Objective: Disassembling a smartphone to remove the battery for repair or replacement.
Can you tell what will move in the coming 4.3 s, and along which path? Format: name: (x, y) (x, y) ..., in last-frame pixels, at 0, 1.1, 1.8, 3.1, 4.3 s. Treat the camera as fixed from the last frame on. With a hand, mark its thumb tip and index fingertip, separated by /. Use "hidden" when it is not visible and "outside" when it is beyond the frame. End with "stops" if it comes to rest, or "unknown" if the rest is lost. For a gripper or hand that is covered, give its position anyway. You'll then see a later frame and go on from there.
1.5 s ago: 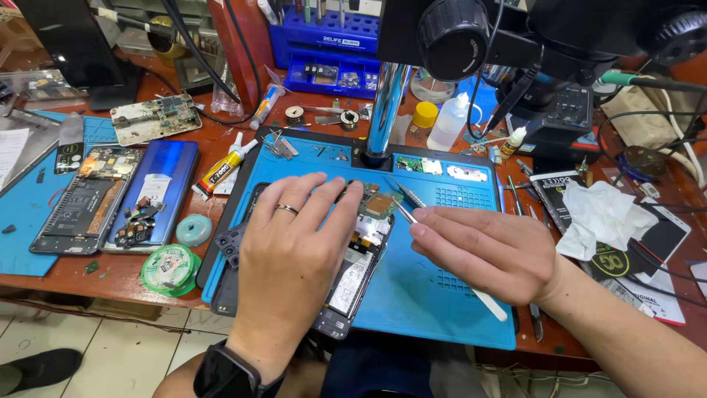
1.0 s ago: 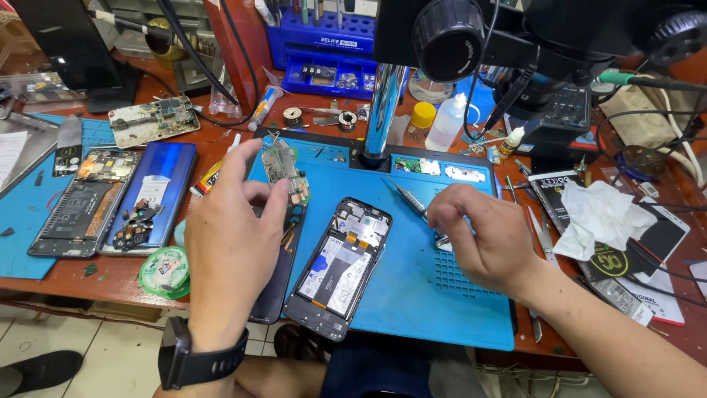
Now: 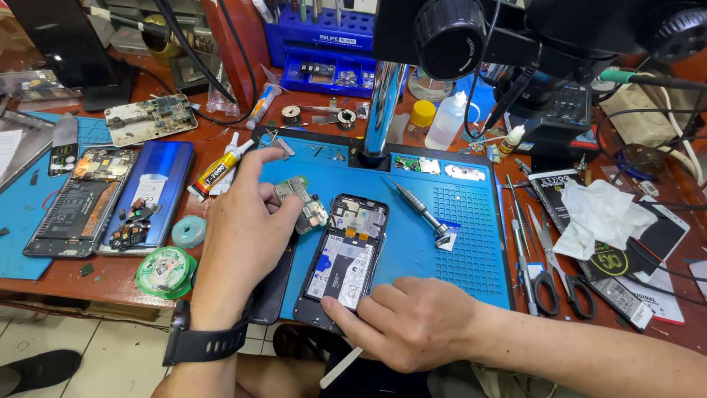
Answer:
opened smartphone frame with battery: (342, 263) (366, 254) (371, 252) (352, 230) (356, 219)
metal tweezers: (353, 356) (406, 341) (420, 346) (385, 193) (369, 249)
left hand: (289, 199)/(287, 160) (294, 238)/(313, 220) (303, 268)/(333, 277) (319, 208)/(359, 199) (389, 276)/(370, 207)
right hand: (352, 333)/(329, 303) (403, 320)/(373, 296) (422, 319)/(394, 281) (364, 214)/(363, 208) (361, 266)/(349, 239)

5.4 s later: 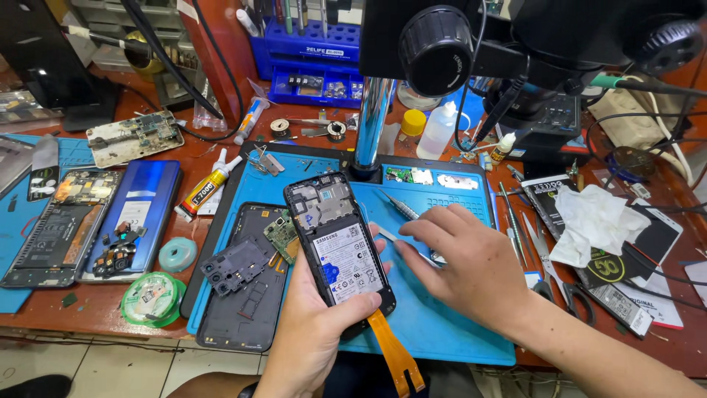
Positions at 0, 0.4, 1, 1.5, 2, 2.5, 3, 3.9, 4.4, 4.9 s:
opened smartphone frame with battery: (339, 254) (336, 248) (332, 250) (331, 250) (329, 246) (327, 248) (329, 251) stops
metal tweezers: (407, 247) (381, 232) stops
left hand: (383, 296)/(353, 226) (385, 293)/(355, 221) (382, 292)/(350, 222) (381, 297)/(350, 224) (386, 288)/(346, 222) (387, 289)/(337, 222) (394, 287)/(328, 223) (395, 289)/(343, 232) (397, 291)/(342, 228) (395, 297)/(352, 239)
right hand: (399, 243)/(404, 234) (358, 279)/(339, 259) (358, 282)/(342, 263) (356, 284)/(342, 266) (348, 283)/(343, 269) (343, 284)/(344, 278) (348, 282)/(349, 286) (352, 292)/(356, 292) (349, 290)/(358, 299) (359, 305)/(365, 307)

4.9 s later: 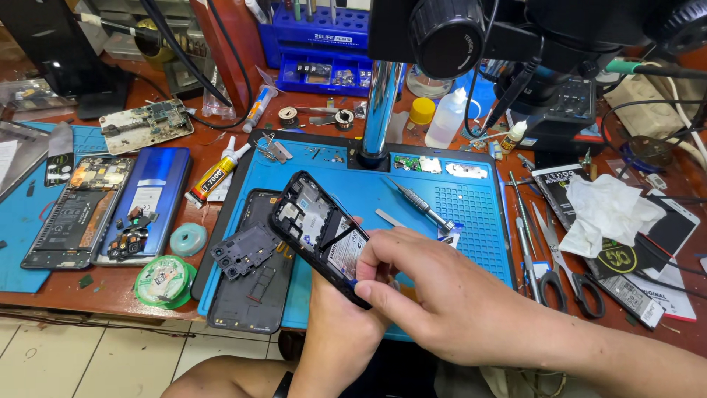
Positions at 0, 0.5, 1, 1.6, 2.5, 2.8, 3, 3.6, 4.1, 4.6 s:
opened smartphone frame with battery: (333, 241) (332, 245) (333, 247) (324, 252) (332, 260) (335, 263) (332, 259) (330, 269) stops
left hand: (400, 282)/(357, 225) (389, 271)/(358, 229) (400, 279)/(361, 219) (337, 253)/(316, 197) (337, 258)/(329, 207) (338, 256)/(331, 206) (331, 253)/(334, 211) (273, 231)/(339, 205) (282, 226)/(358, 204) (281, 227)/(354, 203)
right hand: (363, 288)/(369, 290) (364, 323)/(352, 313) (348, 297)/(379, 298) (339, 302)/(360, 312) (348, 301)/(379, 316) (349, 300)/(375, 318) (341, 297)/(377, 311) (443, 176)/(469, 188) (441, 130)/(465, 128) (435, 130)/(469, 128)

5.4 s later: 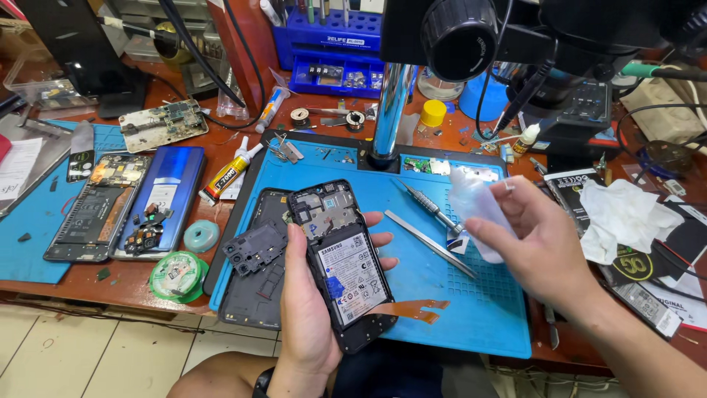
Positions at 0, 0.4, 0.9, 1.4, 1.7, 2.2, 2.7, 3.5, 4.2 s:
clear plastic squeeze bottle: (479, 216) (425, 271) (398, 272) (410, 276) (431, 313) (427, 317) (436, 326) (436, 251) (437, 259)
left hand: (291, 226)/(363, 211) (290, 231)/(356, 217) (289, 233)/(366, 223) (287, 233)/(362, 223) (288, 234)/(362, 223) (288, 233)/(362, 223) (289, 234)/(362, 223) (296, 228)/(377, 217) (291, 231)/(369, 215)
right hand: (466, 224)/(478, 207) (409, 295)/(409, 251) (379, 298)/(376, 242) (393, 300)/(394, 260) (414, 339)/(410, 301) (410, 343)/(407, 299) (419, 354)/(418, 307) (424, 264)/(423, 250) (425, 273)/(427, 256)

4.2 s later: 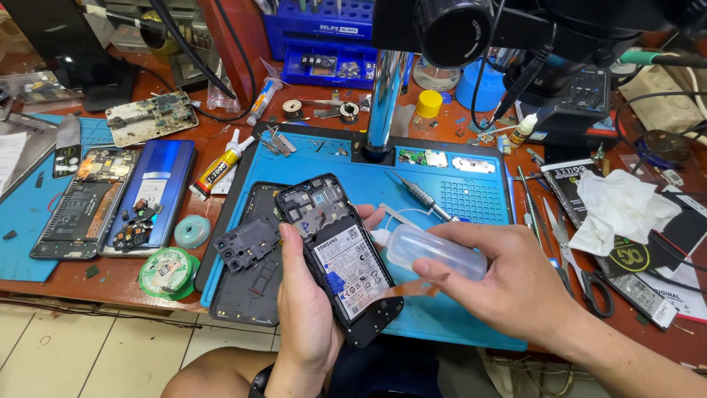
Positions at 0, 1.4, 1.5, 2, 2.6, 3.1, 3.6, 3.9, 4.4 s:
clear plastic squeeze bottle: (432, 253) (474, 268) (463, 252) (409, 233) (416, 214) (435, 208) (482, 198) (487, 177) (484, 176)
right hand: (421, 267)/(423, 250) (467, 282)/(457, 262) (457, 267)/(451, 242) (398, 254)/(388, 223) (406, 228)/(400, 212) (426, 221)/(416, 207) (478, 218)/(484, 176) (478, 197)/(497, 165) (507, 220)/(533, 198)

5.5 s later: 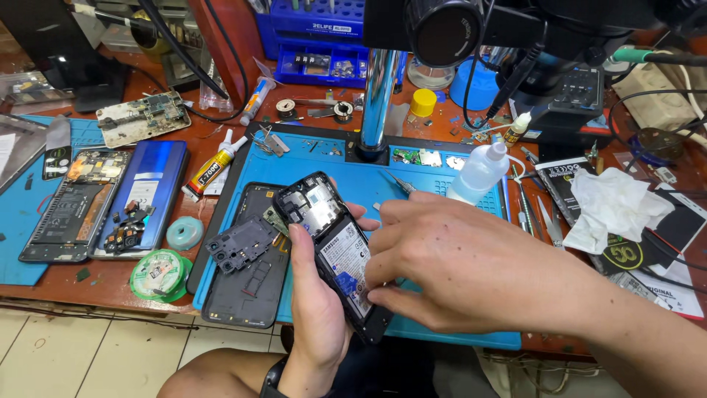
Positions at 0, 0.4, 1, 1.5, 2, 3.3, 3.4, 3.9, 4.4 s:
opened smartphone frame with battery: (336, 256) (335, 253) (347, 262) (360, 264) (360, 268) (361, 269) (358, 268) (357, 263) (360, 257)
left hand: (290, 230)/(354, 212) (290, 231)/(350, 203) (330, 221)/(364, 200) (352, 228)/(374, 216) (360, 236)/(387, 231) (362, 244)/(386, 227) (357, 239)/(378, 211) (305, 224)/(376, 211) (341, 278)/(227, 232)
right hand: (370, 303)/(399, 301) (352, 323)/(378, 297) (343, 284)/(389, 297) (355, 285)/(385, 307) (359, 290)/(385, 313) (360, 295)/(384, 317) (352, 291)/(381, 315) (391, 289)/(397, 258) (401, 311)/(374, 230)

